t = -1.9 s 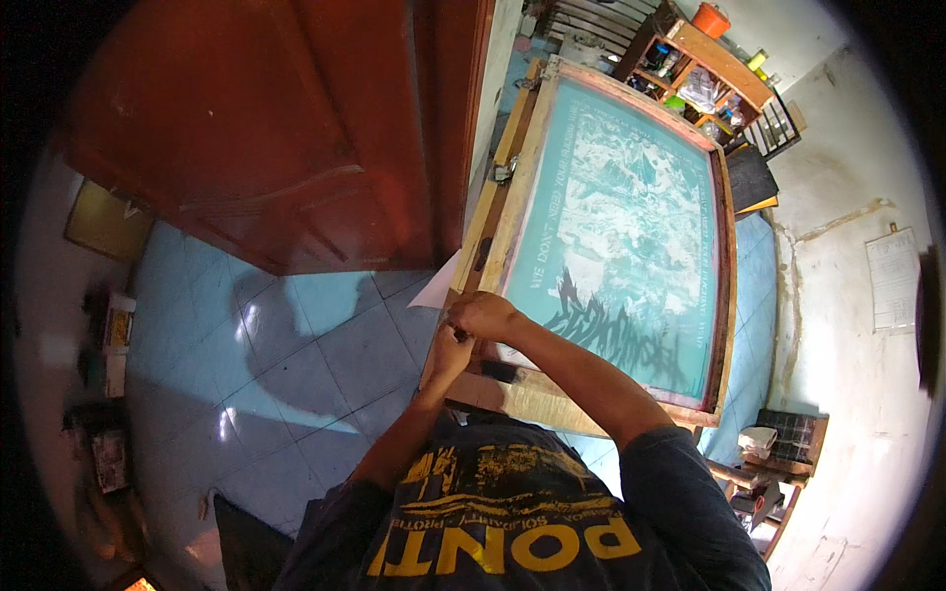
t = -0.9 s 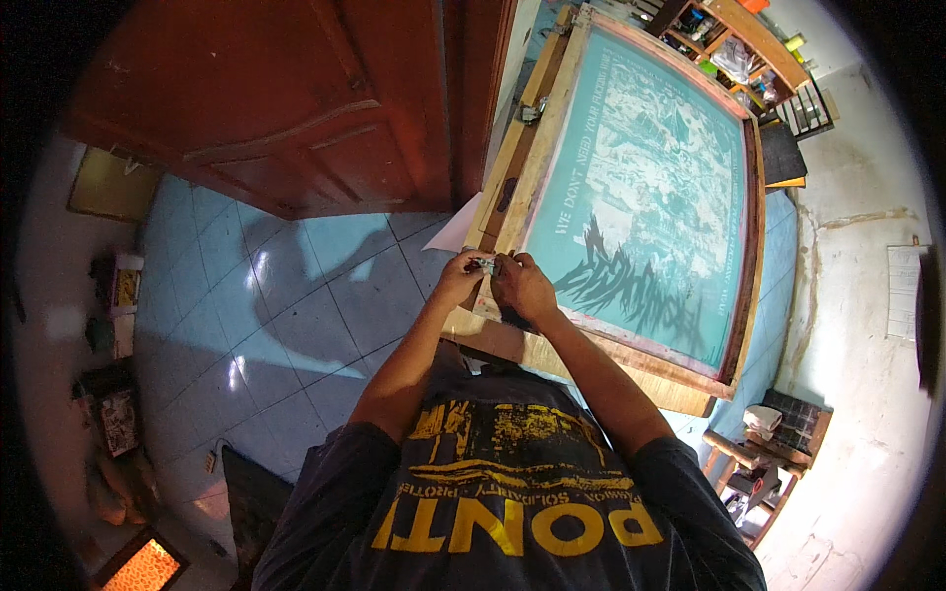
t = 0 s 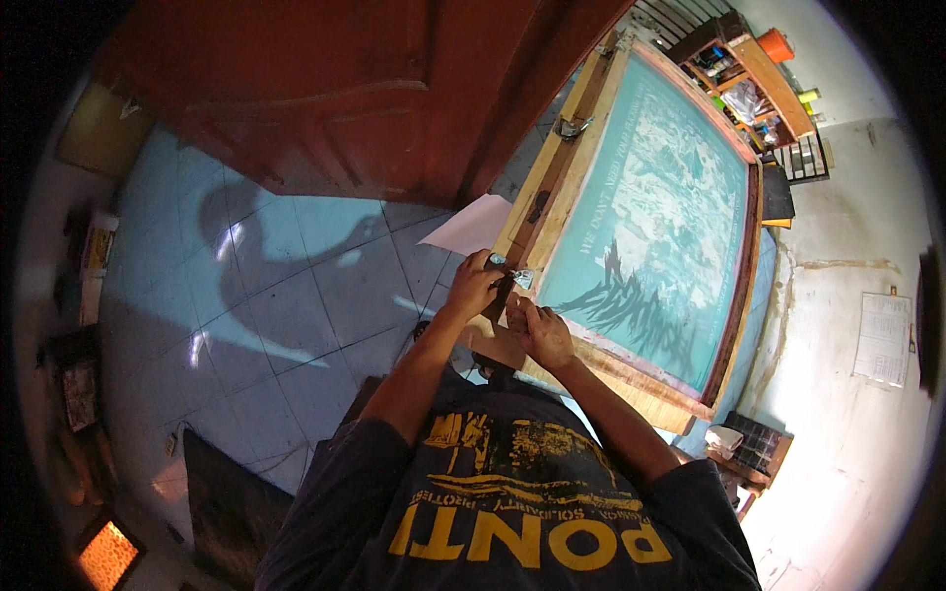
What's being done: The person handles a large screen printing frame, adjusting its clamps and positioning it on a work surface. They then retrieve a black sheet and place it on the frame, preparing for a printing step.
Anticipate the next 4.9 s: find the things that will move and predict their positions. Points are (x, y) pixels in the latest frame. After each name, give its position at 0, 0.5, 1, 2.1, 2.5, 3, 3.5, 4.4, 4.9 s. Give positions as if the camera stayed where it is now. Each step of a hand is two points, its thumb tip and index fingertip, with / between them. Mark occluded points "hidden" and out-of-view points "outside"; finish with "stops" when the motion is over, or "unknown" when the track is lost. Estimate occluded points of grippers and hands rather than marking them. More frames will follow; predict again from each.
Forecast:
left hand: (495, 291)/(503, 275) (510, 291)/(514, 264) (506, 281)/(512, 266) (456, 307)/(451, 289) (496, 227)/(493, 208) (552, 131)/(557, 122) (555, 133)/(554, 125) (566, 137)/(556, 130) (584, 136)/(571, 130)
right hand: (519, 335)/(523, 298) (524, 300)/(536, 271) (518, 287)/(526, 265) (506, 272)/(517, 271) (538, 291)/(537, 297) (603, 387)/(600, 387) (601, 377)/(600, 377) (600, 370)/(598, 370) (623, 183)/(626, 184)

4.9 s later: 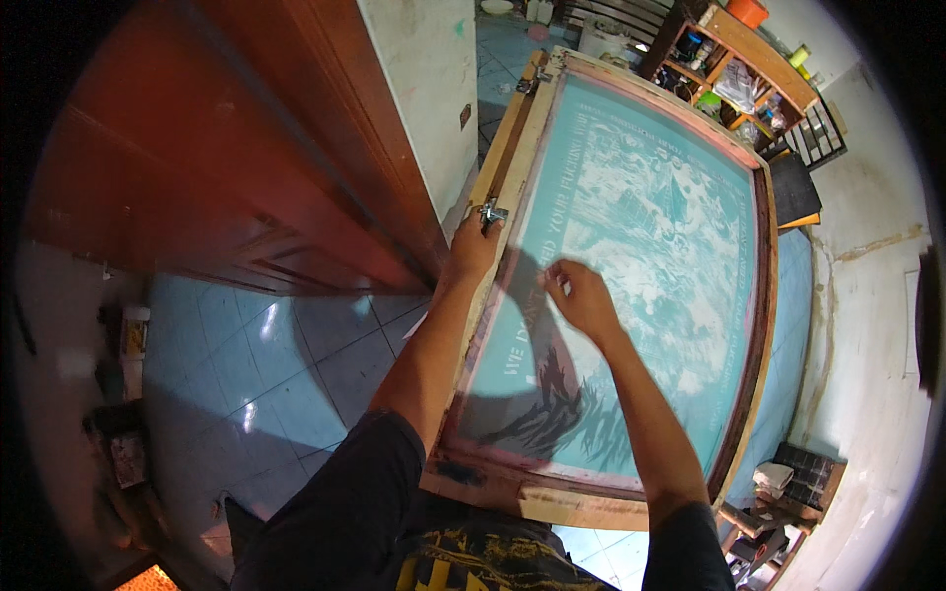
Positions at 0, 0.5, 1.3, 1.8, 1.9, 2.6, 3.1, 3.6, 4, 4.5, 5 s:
metal hinge clamp: (491, 214) (479, 216) (477, 213) (477, 217) (477, 218) (455, 228) (411, 273) (411, 273) (411, 273) (411, 273) (468, 231)
left hand: (500, 221)/(486, 216) (498, 225)/(486, 217) (497, 225)/(486, 221) (499, 223)/(488, 217) (497, 223)/(485, 216) (391, 444)/(387, 432) (426, 429)/(415, 405) (446, 431)/(434, 401) (437, 415)/(424, 387) (449, 431)/(439, 403) (405, 464)/(399, 448)
right hand: (544, 279)/(554, 276) (484, 213)/(503, 208) (492, 220)/(490, 210) (490, 216)/(495, 209) (475, 214)/(495, 213) (496, 207)/(508, 211) (431, 408)/(453, 396) (439, 407)/(437, 393) (410, 408)/(426, 395) (426, 413)/(444, 406) (490, 214)/(519, 215)

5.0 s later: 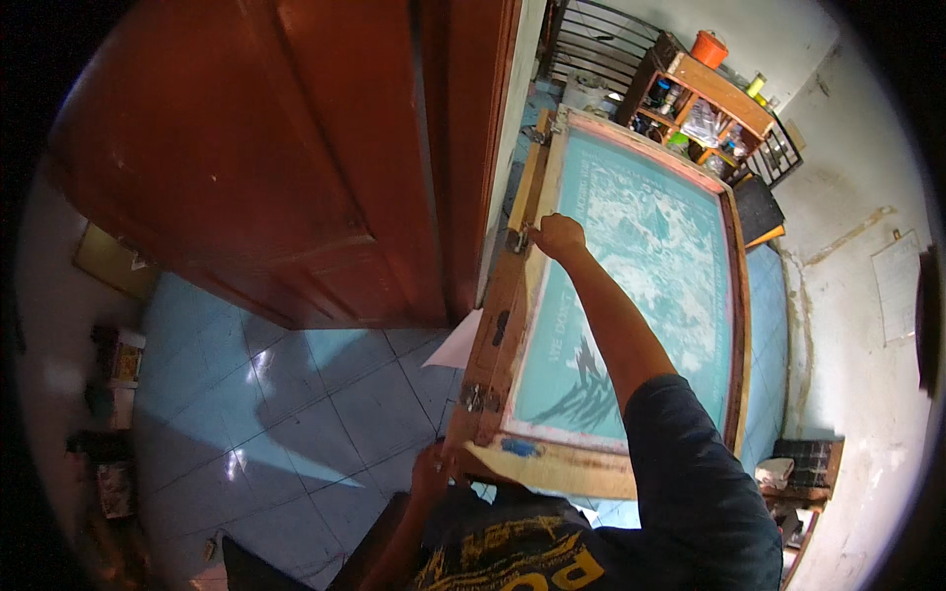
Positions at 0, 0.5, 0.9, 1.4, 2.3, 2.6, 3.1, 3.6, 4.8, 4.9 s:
left hand: (454, 461)/(447, 448) (432, 515)/(421, 510) (446, 452)/(433, 435) (469, 398)/(474, 387) (444, 426)/(434, 413) (464, 415)/(458, 402) (471, 405)/(473, 397) (472, 401)/(477, 396) (474, 395)/(474, 387) (476, 395)/(473, 386)
right hand: (527, 233)/(547, 234) (519, 229)/(521, 230) (544, 291)/(556, 279) (577, 523)/(582, 514) (487, 411)/(497, 391) (488, 397)/(495, 387) (491, 401)/(496, 394) (490, 396)/(500, 392) (484, 401)/(491, 393) (486, 402)/(493, 394)

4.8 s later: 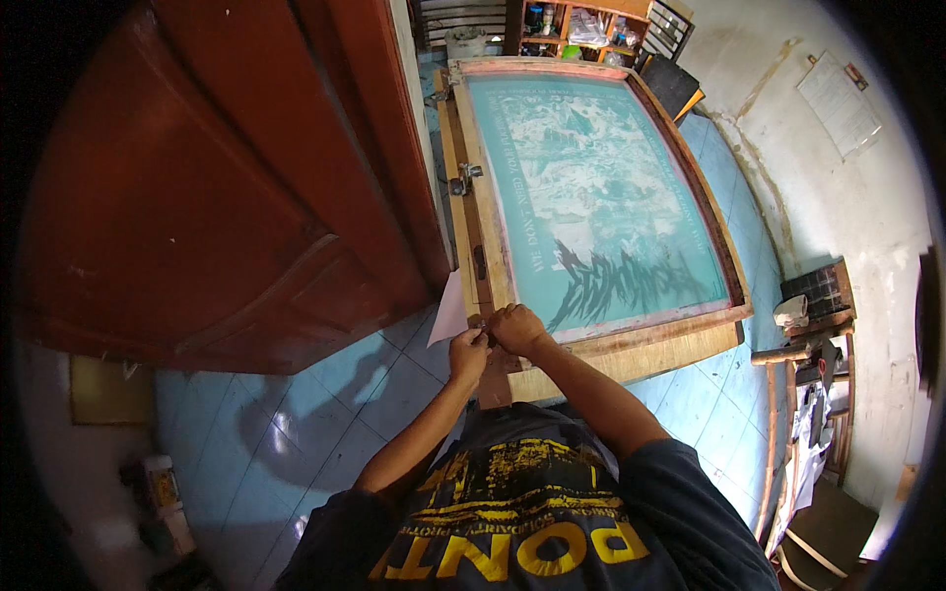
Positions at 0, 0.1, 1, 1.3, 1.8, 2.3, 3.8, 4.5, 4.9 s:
left hand: (485, 334)/(482, 329) (487, 334)/(481, 328) (463, 495)/(462, 494) (458, 478)/(462, 483) (454, 482)/(444, 488) (650, 362)/(641, 341) (705, 254)/(690, 244) (699, 309)/(691, 325) (678, 168)/(669, 171)
right hand: (497, 336)/(500, 327) (498, 336)/(502, 327) (466, 176)/(473, 176) (470, 175)/(472, 176) (604, 289)/(602, 279) (732, 421)/(731, 418) (799, 248)/(795, 247) (753, 204)/(753, 206) (684, 92)/(678, 89)

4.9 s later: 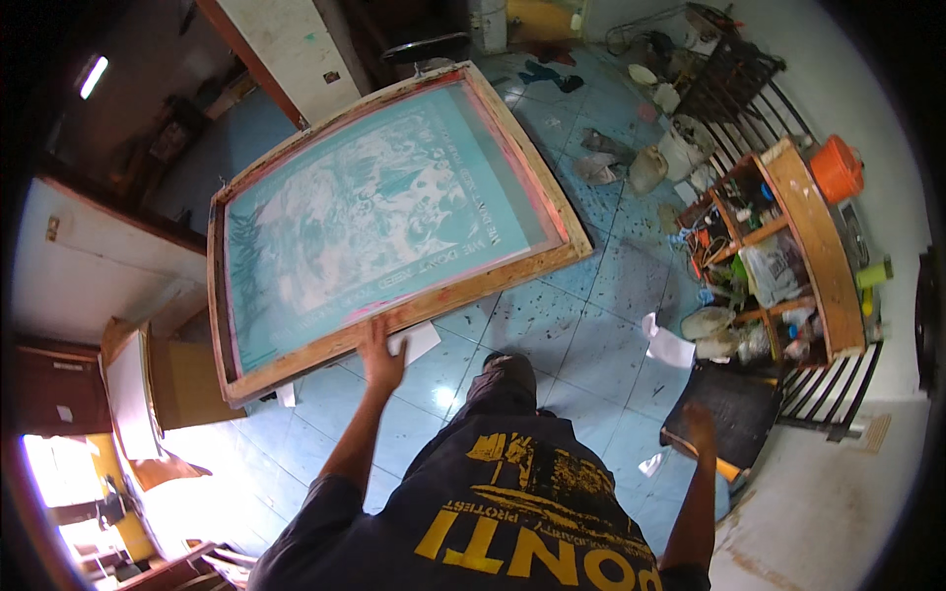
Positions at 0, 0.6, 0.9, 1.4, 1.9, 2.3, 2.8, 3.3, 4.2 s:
left hand: (406, 340)/(382, 315) (493, 289)/(466, 272) (481, 296)/(443, 295) (553, 275)/(531, 305) (572, 294)/(570, 327) (572, 301)/(577, 336) (571, 301)/(576, 333) (574, 301)/(579, 334) (551, 286)/(565, 304)
right hand: (683, 416)/(687, 406) (709, 390)/(708, 389) (721, 282)/(720, 281) (562, 70)/(558, 69) (415, 81)/(413, 78) (411, 81)/(418, 82) (426, 74)/(415, 73) (424, 78)/(413, 76) (421, 73)/(406, 74)

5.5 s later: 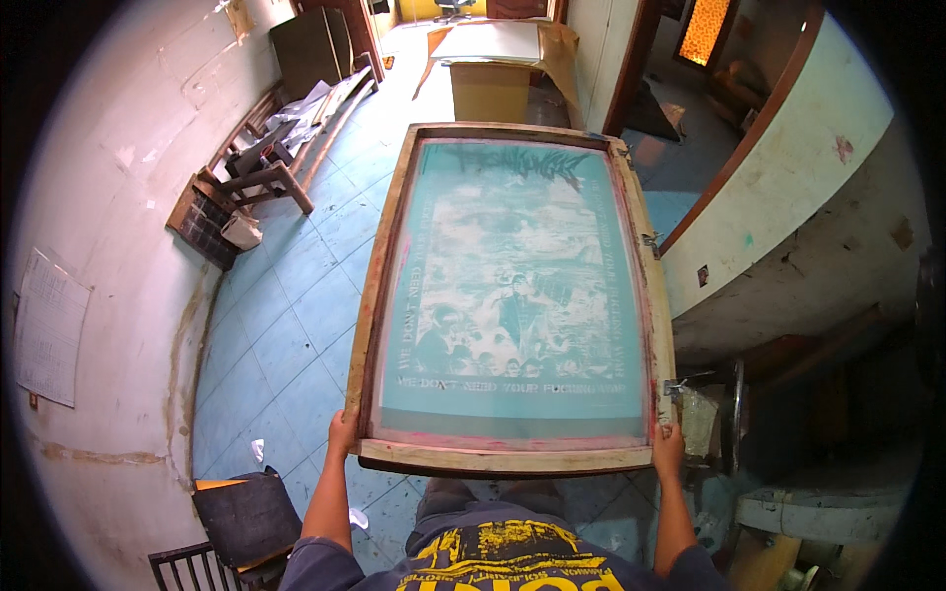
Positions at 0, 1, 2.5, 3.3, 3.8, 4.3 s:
wooden screen printing frame with teal mesh: (513, 293) (464, 292) (490, 209) (466, 124) (536, 91) (541, 90)
left hand: (359, 409)/(355, 412) (350, 411)/(357, 401) (300, 155)/(302, 158) (418, 90)/(437, 62) (462, 27)/(476, 2) (465, 22)/outside
right hand: (657, 425)/(664, 427) (361, 428)/(383, 418) (402, 213)/(417, 213) (393, 144)/(422, 144) (458, 55)/(487, 60) (464, 49)/(490, 53)

